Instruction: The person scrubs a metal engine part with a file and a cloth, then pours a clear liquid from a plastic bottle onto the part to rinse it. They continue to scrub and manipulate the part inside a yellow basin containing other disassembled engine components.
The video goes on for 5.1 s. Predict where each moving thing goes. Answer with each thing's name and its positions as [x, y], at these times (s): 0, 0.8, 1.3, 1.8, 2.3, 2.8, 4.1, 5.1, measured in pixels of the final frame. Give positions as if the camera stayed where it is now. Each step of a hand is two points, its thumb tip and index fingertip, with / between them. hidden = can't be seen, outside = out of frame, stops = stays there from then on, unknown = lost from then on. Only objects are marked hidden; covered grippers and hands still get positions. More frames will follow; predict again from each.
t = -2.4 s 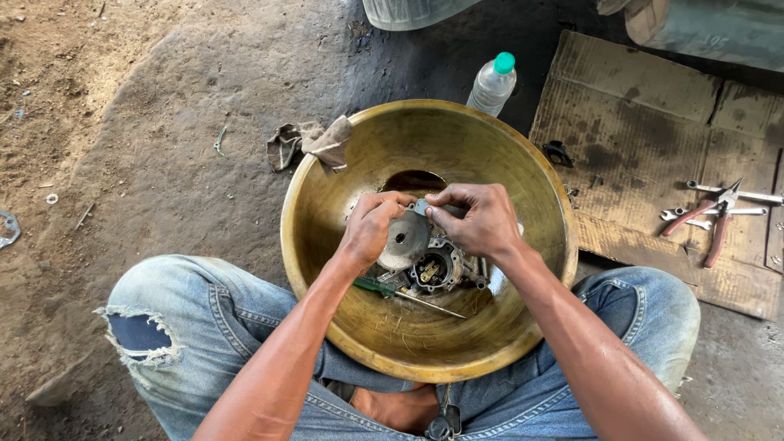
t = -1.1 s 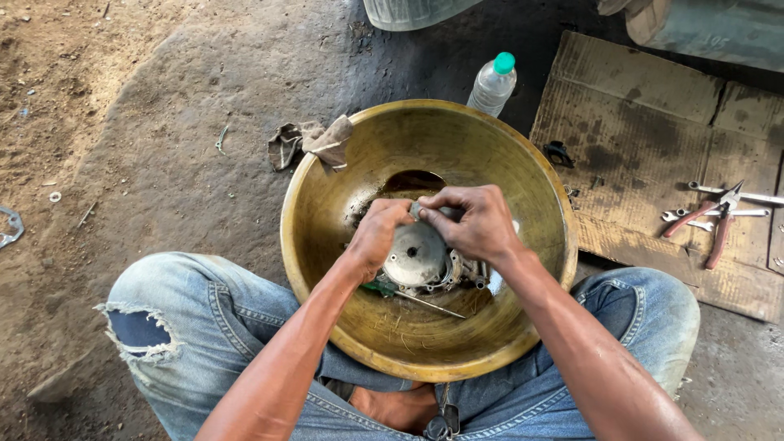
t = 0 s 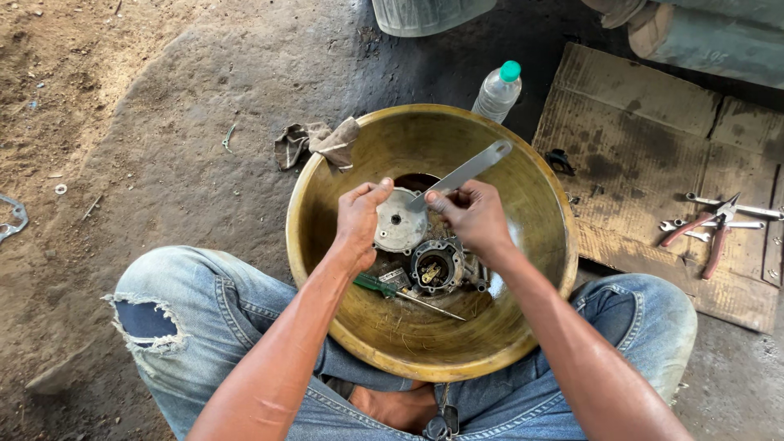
round metal engine cover: [397, 220] [392, 223] [406, 208] [393, 199] [399, 209] [394, 206] [379, 200] [380, 199]
flat metal file blade: [461, 175] [450, 204] [465, 178] [446, 190] [436, 196] [436, 201] [447, 200] [445, 200]
left hand: [386, 184]/[390, 197] [381, 178]/[385, 202] [384, 195]/[408, 176] [364, 177]/[421, 175] [375, 183]/[420, 187] [365, 184]/[420, 181] [363, 191]/[392, 168] [368, 189]/[399, 170]
right hand: [431, 200]/[439, 206] [419, 207]/[411, 206] [430, 203]/[427, 203] [408, 214]/[407, 212] [398, 211]/[398, 198] [395, 212]/[394, 201] [413, 213]/[409, 210] [411, 215]/[406, 214]

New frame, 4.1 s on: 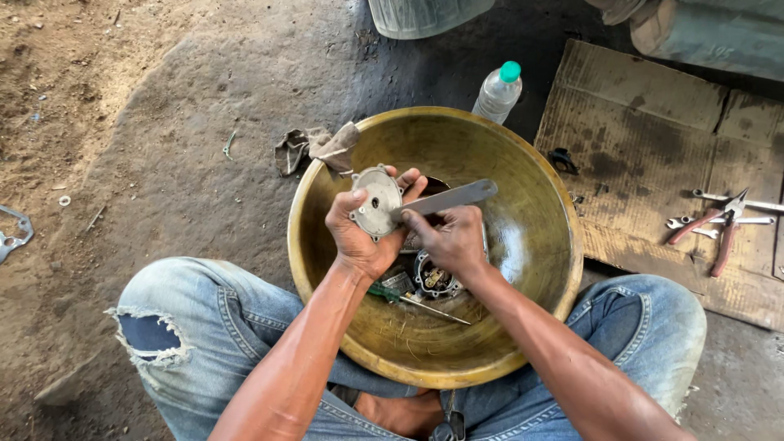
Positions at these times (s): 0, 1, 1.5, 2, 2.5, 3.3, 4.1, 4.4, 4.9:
round metal engine cover: [376, 202] [378, 201] [379, 200] [384, 200] [395, 206] [392, 210] [400, 226] stops
flat metal file blade: [446, 200] [443, 201] [445, 202] [447, 197] [508, 171] [451, 207] [465, 192] [447, 207] [458, 194]
left hand: [360, 193]/[389, 169] [364, 191]/[396, 171] [366, 190]/[393, 168] [371, 185]/[398, 171] [387, 186]/[387, 187] [373, 188]/[388, 176] [401, 194]/[425, 196] [407, 196]/[420, 210] [409, 197]/[421, 209]
right hand: [412, 214]/[408, 210] [410, 216]/[405, 214] [411, 216]/[406, 213] [413, 203]/[410, 203] [469, 178]/[466, 176] [423, 216]/[421, 209] [426, 220]/[431, 211] [440, 227]/[431, 222] [435, 213]/[429, 210]

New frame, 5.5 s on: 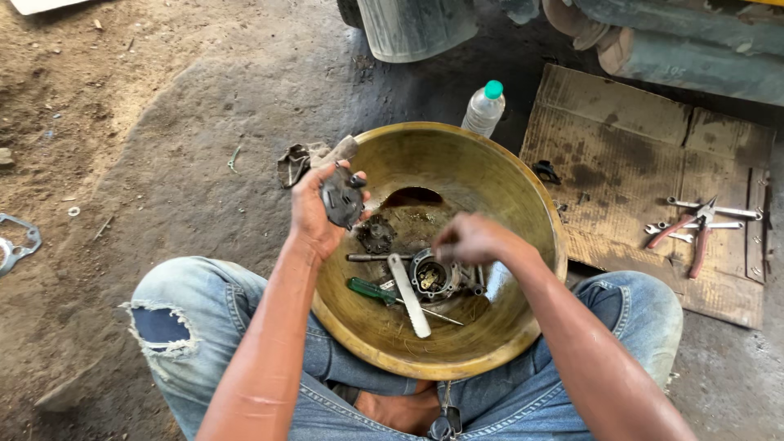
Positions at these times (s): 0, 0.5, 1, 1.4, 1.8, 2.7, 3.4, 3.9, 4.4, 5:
round metal engine cover: [342, 197] [338, 200] [340, 201] [346, 203] [352, 207] [370, 215] [378, 215] [378, 216] [370, 213] [384, 225]
small gray scrubbing pad: [390, 289] [390, 289] hidden hidden hidden [403, 201] [409, 199] [401, 211] stops
left hand: [327, 166]/[347, 165] [324, 169]/[340, 168] [327, 166]/[342, 168] [333, 169]/[350, 172] [335, 179]/[358, 177] [355, 187]/[370, 183] [358, 188]/[375, 183] [356, 183]/[388, 188] [348, 186]/[377, 174] [381, 199]/[398, 210]
right hand: [438, 255]/[436, 253] [369, 255]/[373, 243] [395, 281]/[393, 284] [434, 199]/[434, 191] [417, 193]/[408, 166] [391, 209]/[393, 207] [399, 213]/[405, 218] [399, 220]/[399, 204] [429, 204]/[419, 192] [409, 216]/[396, 203]

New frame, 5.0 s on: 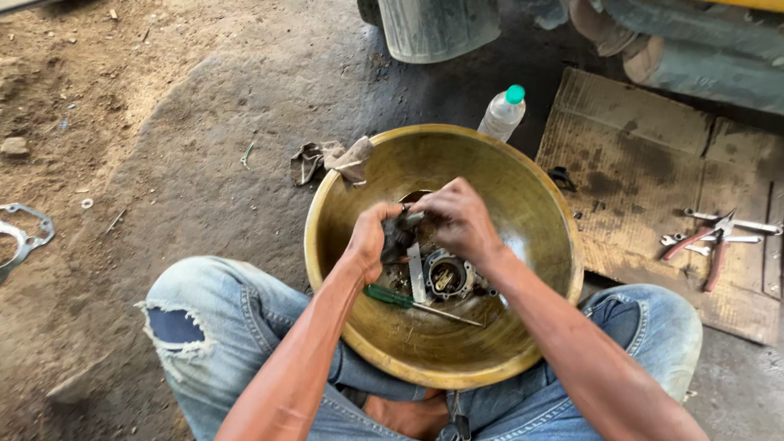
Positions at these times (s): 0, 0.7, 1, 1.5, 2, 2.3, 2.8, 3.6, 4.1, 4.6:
round metal engine cover: [398, 232] [398, 239] [399, 235] [382, 219] [395, 228] [395, 237] [395, 236] [388, 226] [387, 227] [392, 223]
small gray scrubbing pad: [413, 217] [412, 221] [412, 223] [389, 242] [421, 206] [411, 224] [403, 221] [423, 203] [397, 218] [408, 207]
left hand: [395, 205]/[412, 217] [396, 202]/[416, 202] [392, 205]/[407, 202] [366, 192]/[384, 183] [389, 213]/[409, 197] [387, 201]/[412, 216] [391, 198]/[411, 209] [366, 196]/[402, 192] [367, 199]/[396, 198] [369, 192]/[402, 191]
right hand: [424, 223]/[411, 211] [419, 241]/[401, 224] [418, 231]/[401, 219] [413, 246]/[394, 230] [447, 212]/[426, 196] [435, 228]/[412, 212] [424, 227]/[404, 209] [432, 212]/[428, 202] [419, 225]/[402, 206] [427, 217]/[415, 198]

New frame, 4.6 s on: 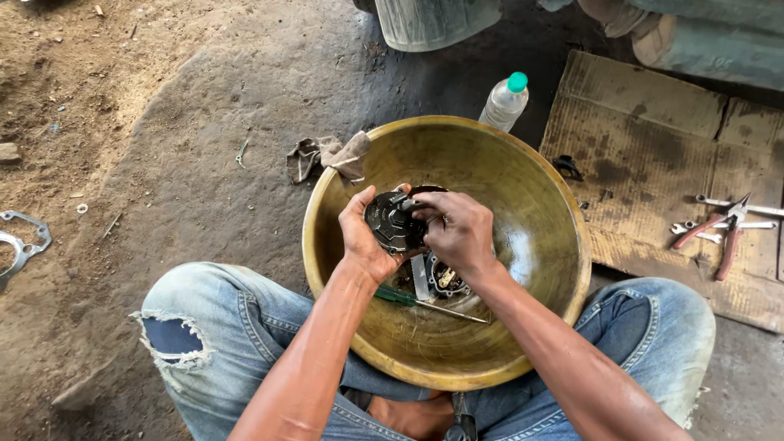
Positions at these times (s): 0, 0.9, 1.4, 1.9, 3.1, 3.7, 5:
small gray scrubbing pad: [410, 206] [430, 187] [417, 213] [409, 222] [463, 179] [405, 241] [409, 221]
left hand: [370, 191]/[404, 189] [378, 197]/[396, 189] [395, 202]/[421, 208] [397, 199]/[420, 208] [374, 185]/[402, 187] [377, 187]/[407, 197] [382, 184]/[391, 195]
right hand: [430, 215]/[417, 196] [443, 197]/[419, 185] [429, 223]/[411, 211] [429, 215]/[412, 205] [464, 189]/[460, 173] [413, 231]/[403, 222] [407, 233]/[405, 220]

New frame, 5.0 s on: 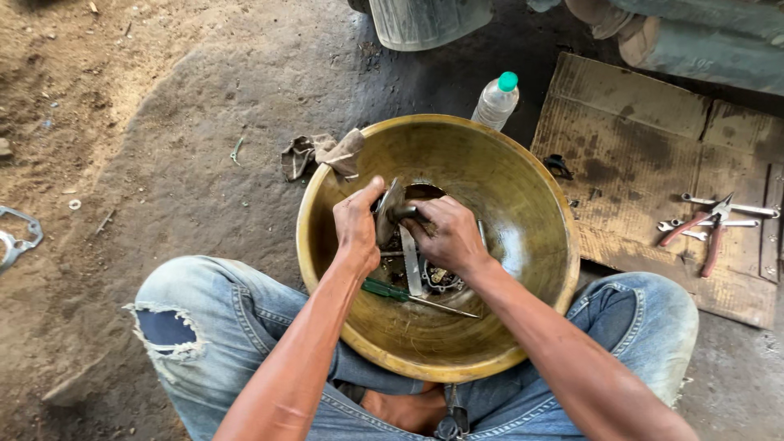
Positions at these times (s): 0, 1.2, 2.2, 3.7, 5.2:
round metal engine cover: [388, 213] [391, 213] [388, 211] [385, 214] [374, 205]
small gray scrubbing pad: [403, 214] [407, 218] [390, 233] [431, 180] [385, 209]
left hand: [377, 177]/[386, 188] [385, 186]/[405, 187] [380, 187]/[402, 191] [367, 175]/[398, 186] [352, 178]/[384, 186]
right hand: [402, 227]/[400, 214] [399, 227]/[396, 215] [399, 235]/[395, 221] [434, 190]/[423, 179] [397, 226]/[396, 216]

